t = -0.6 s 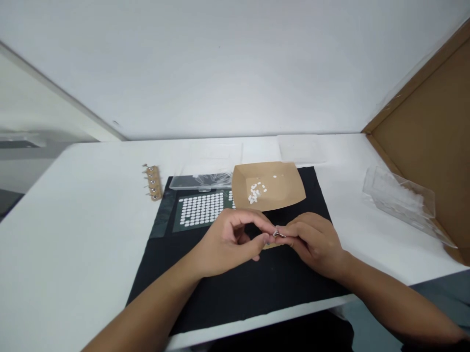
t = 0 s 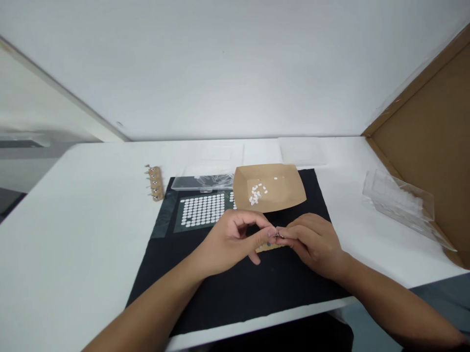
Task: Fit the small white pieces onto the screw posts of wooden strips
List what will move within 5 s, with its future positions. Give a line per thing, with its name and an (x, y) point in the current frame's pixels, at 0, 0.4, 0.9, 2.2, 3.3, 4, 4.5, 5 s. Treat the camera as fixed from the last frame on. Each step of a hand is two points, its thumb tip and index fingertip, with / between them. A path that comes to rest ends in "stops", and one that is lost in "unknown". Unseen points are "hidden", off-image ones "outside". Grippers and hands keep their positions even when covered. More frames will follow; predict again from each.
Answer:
small metal screw post: (279, 236) (278, 236) (279, 236) (269, 247) hidden hidden hidden hidden
small metal screw post: hidden (263, 245) (263, 245) (263, 245) (261, 245) (268, 237) (280, 232) (286, 242)
left hand: (282, 232)/(276, 242) (283, 230)/(276, 241) (279, 233)/(275, 238) (258, 226)/(261, 225) (259, 248)/(257, 248) (268, 239)/(266, 239) (272, 237)/(281, 233) (280, 244)/(286, 237)
right hand: (283, 236)/(279, 234) (283, 232)/(276, 229) (285, 230)/(275, 226) (268, 247)/(269, 246) (270, 246)/(271, 244) (273, 246)/(272, 237) (277, 259)/(273, 234) (283, 248)/(281, 243)

